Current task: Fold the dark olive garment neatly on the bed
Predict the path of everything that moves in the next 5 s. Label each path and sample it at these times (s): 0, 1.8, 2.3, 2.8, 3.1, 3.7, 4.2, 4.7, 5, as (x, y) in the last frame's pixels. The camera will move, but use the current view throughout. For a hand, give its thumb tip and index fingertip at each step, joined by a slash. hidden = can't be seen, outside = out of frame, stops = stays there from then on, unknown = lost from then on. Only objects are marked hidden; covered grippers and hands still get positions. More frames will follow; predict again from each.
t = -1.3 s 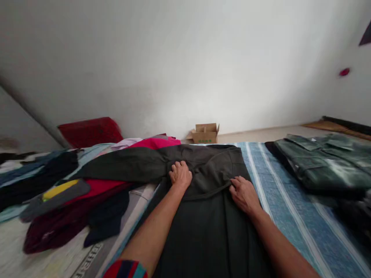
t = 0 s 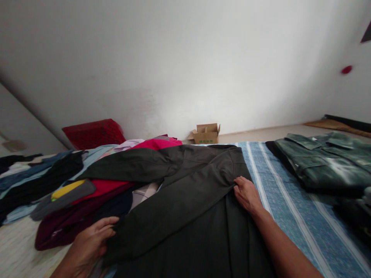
dark olive sweatshirt: (197, 202) (198, 203) (198, 203) (200, 201) (203, 200) (210, 197) (211, 199) (207, 203) (204, 208)
left hand: (120, 229)/(118, 219) (188, 206)/(188, 194) unknown
right hand: (238, 186)/(234, 188) (235, 187)/(227, 181) (233, 181)/(227, 182) (234, 186)/(232, 187) (236, 187)/(234, 189) (237, 187)/(239, 189) stops

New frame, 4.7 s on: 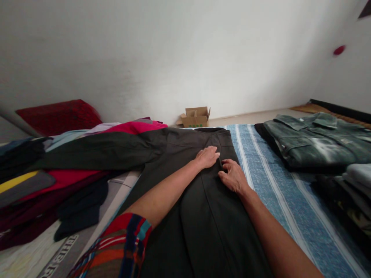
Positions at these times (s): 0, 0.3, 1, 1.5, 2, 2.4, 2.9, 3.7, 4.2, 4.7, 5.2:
dark olive sweatshirt: (190, 189) (187, 194) (180, 201) (180, 203) (176, 206) (174, 208) (173, 213) (173, 217) stops
left hand: (218, 153)/(217, 151) (218, 158)/(216, 153) (203, 251)/(187, 223) (201, 265)/(187, 228) outside/(208, 265) outside/(188, 251) outside/(217, 233) outside/(236, 245) outside/(235, 242) outside/(231, 242) outside/(226, 252)
right hand: (221, 172)/(221, 176) (222, 171)/(222, 176) (224, 172)/(219, 167) (224, 172)/(219, 166) (224, 171)/(220, 167) (218, 180)/(214, 173) (206, 198)/(211, 181) (221, 239)/(228, 223) (226, 242)/(232, 228) (229, 243)/(231, 229) (227, 246)/(227, 225)

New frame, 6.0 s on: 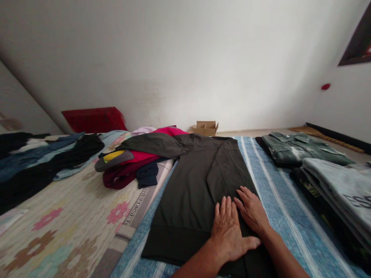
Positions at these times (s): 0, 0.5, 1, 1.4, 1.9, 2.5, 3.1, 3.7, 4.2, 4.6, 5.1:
left hand: (263, 242)/(235, 202) (263, 242)/(235, 203) (261, 242)/(235, 202) (263, 243)/(234, 202) (264, 244)/(235, 202) (232, 206)/(215, 187) (206, 193)/(198, 184) (193, 189)/(196, 184) (188, 190)/(190, 181) (177, 184)/(174, 180) (176, 182)/(176, 180)
right hand: (237, 199)/(236, 192) (236, 200)/(236, 192) (236, 199)/(235, 192) (236, 201)/(236, 193) (237, 202)/(237, 194) (238, 202)/(238, 194) (239, 201)/(238, 193) (239, 201)/(239, 193) (191, 198)/(191, 188) (188, 201)/(190, 190) (192, 197)/(189, 188)

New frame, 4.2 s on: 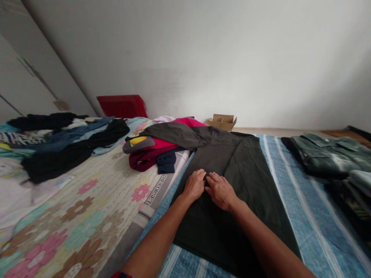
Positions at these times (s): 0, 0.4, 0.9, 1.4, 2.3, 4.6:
left hand: (203, 181)/(206, 173) (193, 173)/(190, 169) (193, 172)/(192, 169) (194, 171)/(193, 168) (190, 187)/(189, 183) unknown
right hand: (207, 189)/(207, 180) (203, 192)/(205, 181) (207, 188)/(205, 179) (205, 188)/(204, 179) (205, 188)/(204, 180) (183, 232)/(180, 217)

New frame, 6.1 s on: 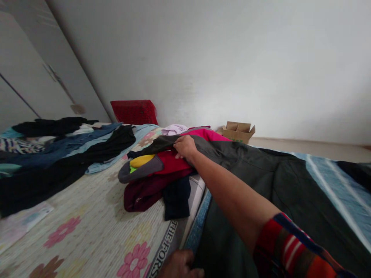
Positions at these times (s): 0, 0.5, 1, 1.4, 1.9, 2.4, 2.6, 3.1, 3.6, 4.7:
dark olive sweatshirt: (246, 197) (268, 210) (304, 226) (306, 228) (314, 236) (324, 253) (322, 254) (324, 256) (313, 244) (325, 256)
right hand: (176, 146)/(174, 147) (297, 106)/(298, 103) (367, 127)/outside outside unknown

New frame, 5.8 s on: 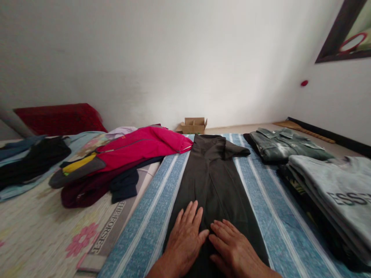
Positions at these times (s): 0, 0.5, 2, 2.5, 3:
dark olive sweatshirt: (212, 187) (212, 187) (208, 175) stops
left hand: (203, 231)/(203, 209) (200, 171)/(201, 167) (194, 135)/(192, 135) (197, 138)/(195, 138) (194, 134)/(193, 137)
right hand: (212, 257)/(207, 239) (226, 183)/(222, 179) unknown

